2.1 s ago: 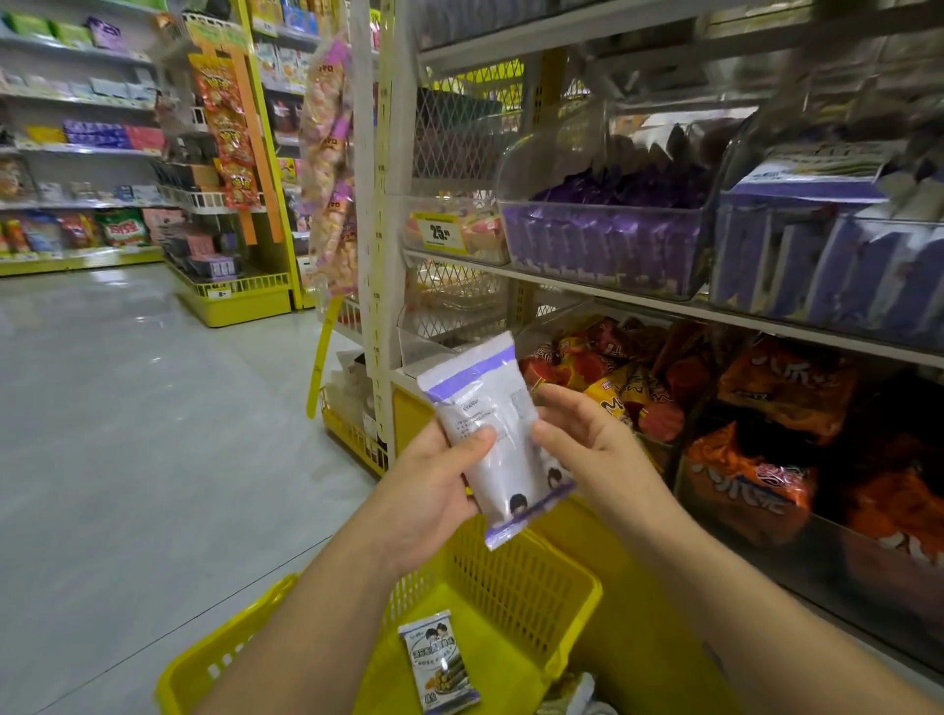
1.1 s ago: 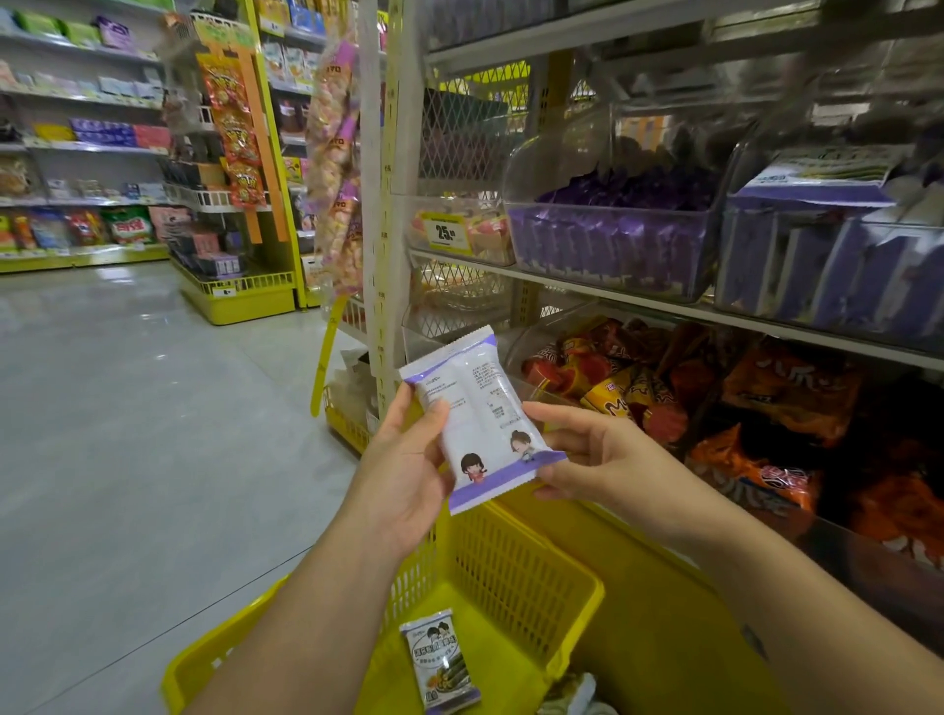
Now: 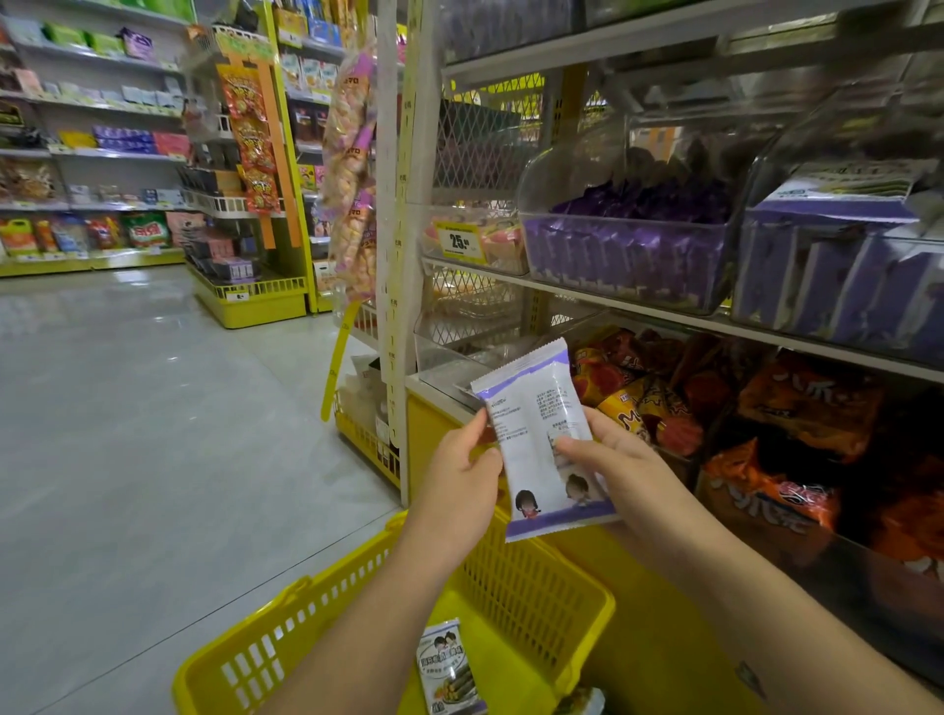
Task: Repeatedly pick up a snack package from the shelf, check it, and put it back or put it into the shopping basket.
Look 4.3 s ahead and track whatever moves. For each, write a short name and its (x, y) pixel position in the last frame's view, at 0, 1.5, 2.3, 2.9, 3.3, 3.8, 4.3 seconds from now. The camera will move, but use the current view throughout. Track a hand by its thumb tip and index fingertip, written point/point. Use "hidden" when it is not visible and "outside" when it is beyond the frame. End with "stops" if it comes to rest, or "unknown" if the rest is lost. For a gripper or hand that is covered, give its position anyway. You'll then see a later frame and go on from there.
white and purple seaweed roll packet: (543, 441) (602, 340) outside (935, 101) outside (910, 92) (923, 76)
white and purple seaweed roll packet: (841, 192) (841, 192) (847, 186) (844, 184) (831, 126) (829, 120) (810, 120)
left hand: (506, 436)/(527, 401) (585, 314)/(618, 304) (940, 232)/(925, 170) (809, 227)/(883, 181) (813, 72)/(837, 60) (811, 55)/(821, 70) (770, 74)/(811, 58)
right hand: (550, 438)/(533, 406) (630, 369)/(607, 307) outside (918, 70)/outside outside (878, 90)/(881, 84) (870, 88)/(882, 83)

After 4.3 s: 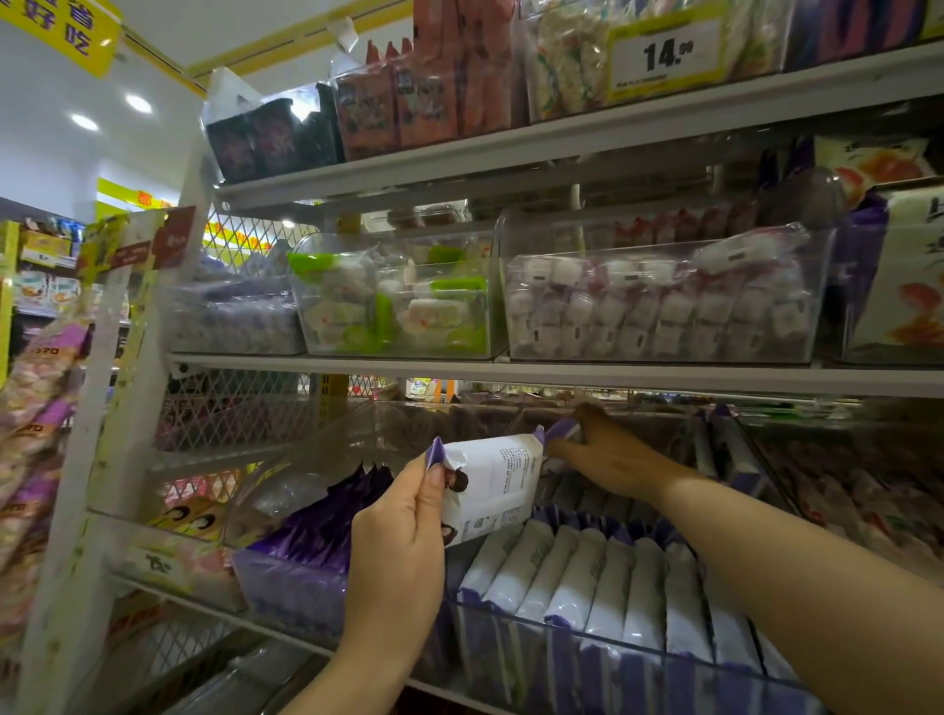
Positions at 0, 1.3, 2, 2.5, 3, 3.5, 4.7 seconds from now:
white and purple seaweed roll packet: (561, 436) (574, 469) stops
white and purple seaweed roll packet: (487, 484) (458, 492) (522, 497) outside outside outside outside
left hand: (436, 464)/(463, 455) (400, 470)/(430, 455) (492, 503)/(510, 464) outside/(360, 711) outside outside outside
right hand: (532, 437)/(539, 433) (552, 456)/(558, 441) (531, 443)/(504, 470) outside outside outside outside

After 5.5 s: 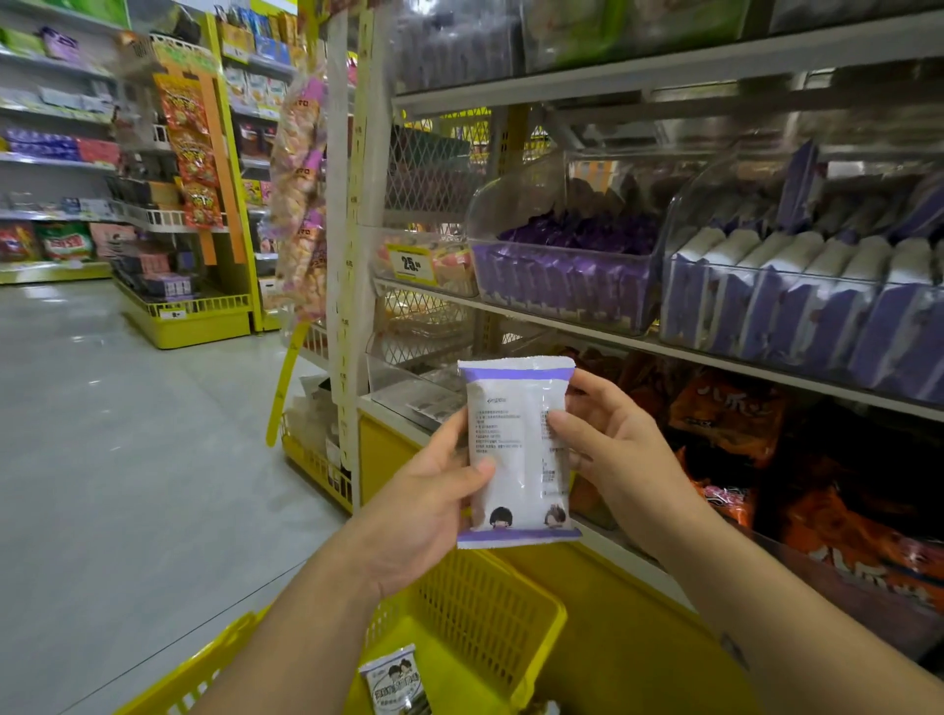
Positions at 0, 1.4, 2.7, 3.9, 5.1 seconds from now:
white and purple seaweed roll packet: (518, 451) (507, 471) (799, 165) (735, 167) (730, 153)
left hand: (503, 467)/(502, 402) (472, 464)/(485, 437) (724, 203)/(752, 195) (670, 245)/(700, 218) (664, 256)/(693, 208)
right hand: (546, 410)/(550, 366) (500, 495)/(497, 396) (759, 233)/(777, 179) (719, 182)/(730, 124) (730, 156)/(699, 148)

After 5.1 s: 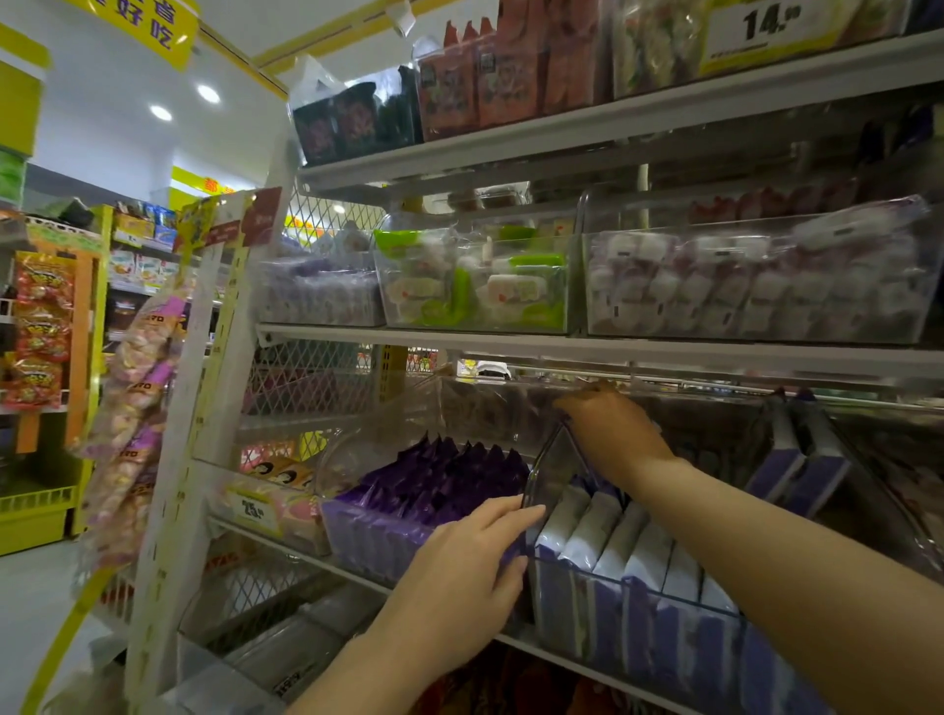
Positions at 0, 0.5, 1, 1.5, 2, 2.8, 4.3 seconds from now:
white and purple seaweed roll packet: (578, 420) (585, 447) (568, 446) (579, 421) (586, 424) (586, 436) (586, 436)
left hand: (527, 549)/(549, 491) (535, 563)/(549, 489) (542, 590)/(550, 511) (530, 585)/(547, 514) (532, 587)/(549, 514) (494, 621)/(517, 566) outside
right hand: (580, 418)/(553, 405) (568, 467)/(570, 388) (558, 490)/(563, 423) (589, 432)/(581, 406) (588, 450)/(586, 393) (548, 554)/(543, 536) outside

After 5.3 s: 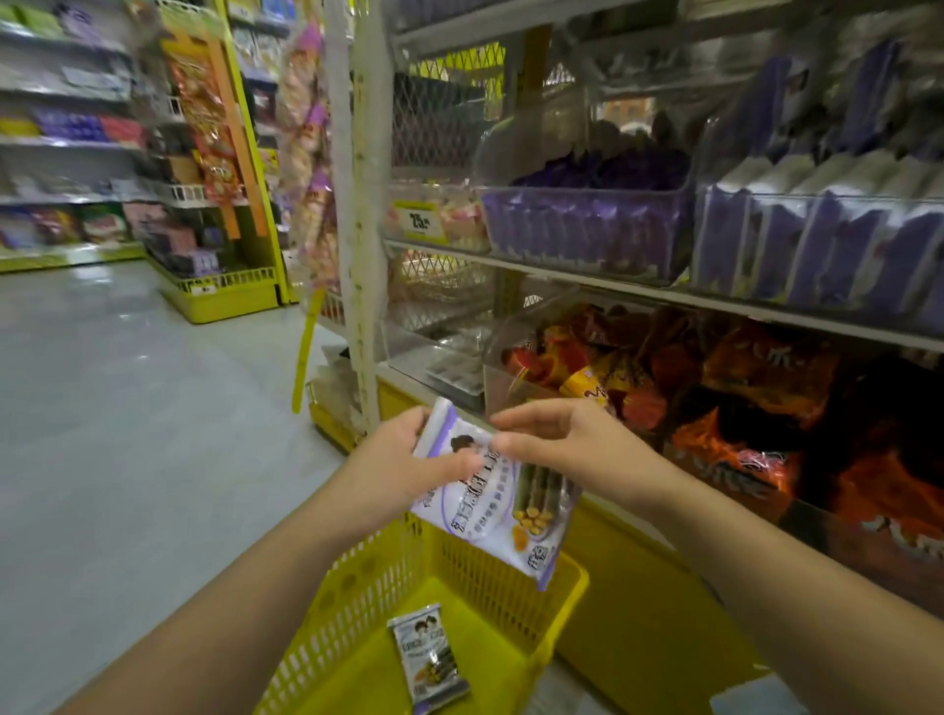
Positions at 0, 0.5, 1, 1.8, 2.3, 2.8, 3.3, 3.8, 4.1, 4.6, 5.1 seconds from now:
white and purple seaweed roll packet: (494, 492) (500, 509) (504, 484) (501, 449) (453, 446) (499, 458) (462, 430) (464, 450) (462, 451) (485, 443) (475, 450)
left hand: (490, 463)/(470, 440) (461, 432)/(466, 427) (481, 437)/(484, 425) (465, 454)/(487, 446) (484, 423)/(476, 402) (466, 443)/(463, 391) (428, 421)/(412, 388) (455, 429)/(435, 393) (444, 431)/(428, 408) (503, 482)/(482, 420) (460, 468)/(477, 439)
right hand: (488, 443)/(485, 421) (512, 430)/(484, 444) (521, 417)/(499, 431) (523, 439)/(486, 459) (474, 455)/(459, 428) (511, 420)/(509, 372) (508, 484)/(488, 416) (480, 532)/(473, 421) (481, 525)/(474, 425) (492, 475)/(488, 425) (480, 493)/(465, 438)

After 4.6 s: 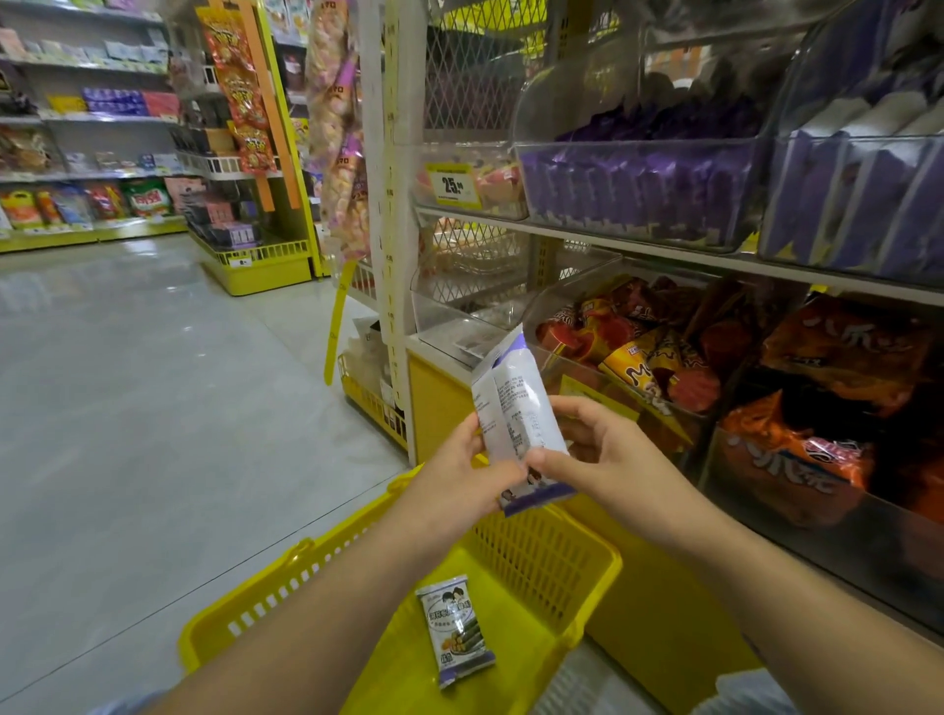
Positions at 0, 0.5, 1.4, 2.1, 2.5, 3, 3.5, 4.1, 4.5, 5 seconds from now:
white and purple seaweed roll packet: (878, 47) (878, 47) (878, 47) (878, 47) (878, 47) (878, 47) (878, 47) (917, 3) (896, 12) (894, 2)
white and purple seaweed roll packet: (519, 422) (507, 429) (541, 403) outside outside (920, 11) outside outside outside outside
left hand: (537, 464)/(516, 398) (492, 447)/(509, 418) (527, 384)/(542, 365) (886, 8)/outside (869, 42)/(893, 7) (861, 69)/(887, 45) (884, 49)/(916, 14) (942, 99)/outside outside outside
right hand: (526, 455)/(522, 403) (513, 474)/(497, 416) (576, 472)/(565, 368) outside outside (880, 8)/outside outside outside outside outside

